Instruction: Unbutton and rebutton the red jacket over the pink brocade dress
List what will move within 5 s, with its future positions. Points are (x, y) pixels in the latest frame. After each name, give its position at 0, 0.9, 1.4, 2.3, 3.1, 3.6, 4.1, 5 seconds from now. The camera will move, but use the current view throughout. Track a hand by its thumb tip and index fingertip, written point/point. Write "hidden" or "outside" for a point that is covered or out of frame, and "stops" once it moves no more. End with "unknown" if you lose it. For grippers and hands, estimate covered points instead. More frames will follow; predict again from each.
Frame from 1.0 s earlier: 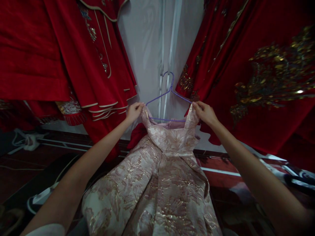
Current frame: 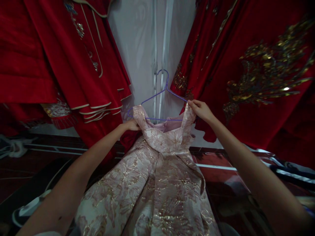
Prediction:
pink brocade dress: (157, 180) (155, 182) (157, 185) (151, 189) stops
red buttoned jacket: (130, 138) (127, 132) (139, 124) (137, 123) (147, 117) (152, 113) (162, 113) (164, 114)
left hand: (143, 130)/(144, 126) (131, 110)/(132, 110) (154, 92)/(153, 94) (148, 92)/(156, 98) (141, 97)/(142, 101) (140, 100)/(140, 103) (141, 103)/(141, 106) (147, 108)/(142, 106)
right hand: (189, 102)/(189, 108) (188, 102)/(188, 108) (188, 101)/(190, 110) (167, 115)/(164, 118) (179, 103)/(180, 104) (190, 103)/(186, 99) (209, 111)/(212, 106) (197, 113)/(197, 107)

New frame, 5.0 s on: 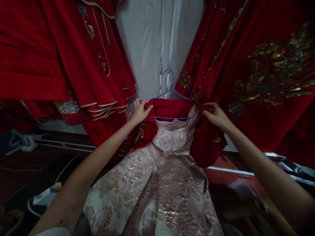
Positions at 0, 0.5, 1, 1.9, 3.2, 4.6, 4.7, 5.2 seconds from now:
red buttoned jacket: (170, 113) (166, 123) (165, 126) (165, 128) (167, 126) (166, 124) stops
left hand: (152, 106)/(148, 105) (165, 123)/(167, 121) (162, 123)/(160, 119) (166, 125)/(166, 123) (160, 127)/(167, 128) (143, 125)/(148, 127) stops
right hand: (203, 112)/(203, 106) (169, 115)/(170, 114) (169, 124)/(169, 119) (168, 122)/(169, 119) (171, 136)/(176, 130) (159, 133)/(159, 131) (158, 132)/(158, 130) (154, 129)/(153, 127)

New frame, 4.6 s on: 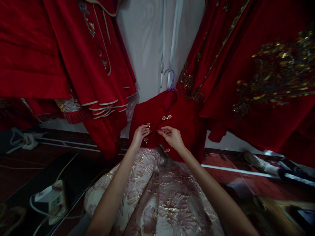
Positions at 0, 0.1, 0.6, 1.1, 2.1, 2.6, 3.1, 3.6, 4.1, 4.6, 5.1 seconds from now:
left hand: (143, 124)/(149, 126) (145, 125)/(148, 126) (145, 124)/(150, 126) (150, 129)/(149, 127) (150, 146)/(151, 142) (153, 147)/(151, 143) (157, 148)/(156, 145) (155, 149)/(155, 145) (158, 148)/(157, 146) (158, 146)/(157, 145) (151, 128)/(153, 128)
right hand: (160, 132)/(160, 130) (159, 131)/(159, 129) (155, 128)/(154, 126) (154, 126)/(153, 125) (162, 146)/(163, 144) (160, 144)/(160, 142) (160, 145)/(159, 142) (162, 146)/(161, 142) (163, 148)/(163, 144) (163, 147)/(162, 146) (170, 150)/(168, 148)

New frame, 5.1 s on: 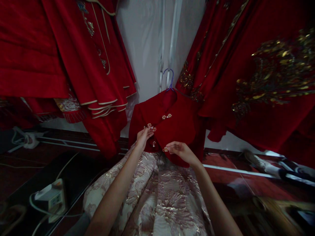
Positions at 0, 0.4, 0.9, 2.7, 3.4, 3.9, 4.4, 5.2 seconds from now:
pink brocade dress: (158, 189) (158, 189) (158, 189) (158, 189) (158, 189) (158, 189) (159, 177) (158, 180)
red buttoned jacket: (167, 126) (167, 126) (170, 126) (169, 106) (178, 119) (134, 136) stops
left hand: (150, 128)/(152, 128) (152, 128)/(152, 128) (169, 119)/(170, 115) (148, 101)/(146, 105) (133, 104)/(139, 115) (131, 111)/(141, 124) (143, 104)/(143, 107) (137, 124)/(135, 127)
right hand: (168, 149)/(167, 147) (166, 149)/(164, 148) (179, 152)/(175, 150) (191, 100)/(195, 103) (192, 98)/(196, 98) (199, 103)/(199, 110) (200, 105)/(200, 106) (210, 122)/(209, 122)

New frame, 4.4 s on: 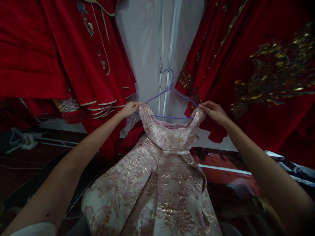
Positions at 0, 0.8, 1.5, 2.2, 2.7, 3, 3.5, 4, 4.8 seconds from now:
red buttoned jacket: (133, 137) (133, 137) (133, 137) (133, 137) (133, 137) (133, 137) (133, 137) (129, 131) (141, 125)
left hand: (142, 104)/(142, 108) (137, 125)/(134, 127) (166, 124)/(167, 126) (169, 117)/(170, 120) (130, 111)/(131, 114) (130, 110)/(132, 112) (136, 107)/(138, 110) (135, 110)/(136, 112) (152, 94)/(149, 96)
right hand: (199, 106)/(199, 107) (209, 122)/(208, 122) (218, 117)/(219, 117) (193, 101)/(193, 101) (195, 102)/(195, 103) (195, 102)/(196, 103) (195, 102)/(197, 104) (194, 102)/(197, 104) (182, 102)/(186, 112)

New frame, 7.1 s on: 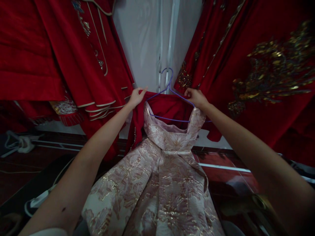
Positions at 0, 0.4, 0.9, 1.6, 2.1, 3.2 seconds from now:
red buttoned jacket: (165, 108) (167, 111) (169, 111) (170, 110) (167, 120) (168, 123)
left hand: (149, 89)/(146, 96) (148, 104)/(145, 104) (149, 105)/(143, 106) (146, 107)/(142, 103) (171, 120)/(170, 118) (169, 121)/(169, 120)
right hand: (183, 100)/(185, 97) (187, 105)/(193, 105) (212, 112)/(215, 106) (174, 113)/(178, 114) (171, 113)/(173, 116) (171, 119)/(174, 119)

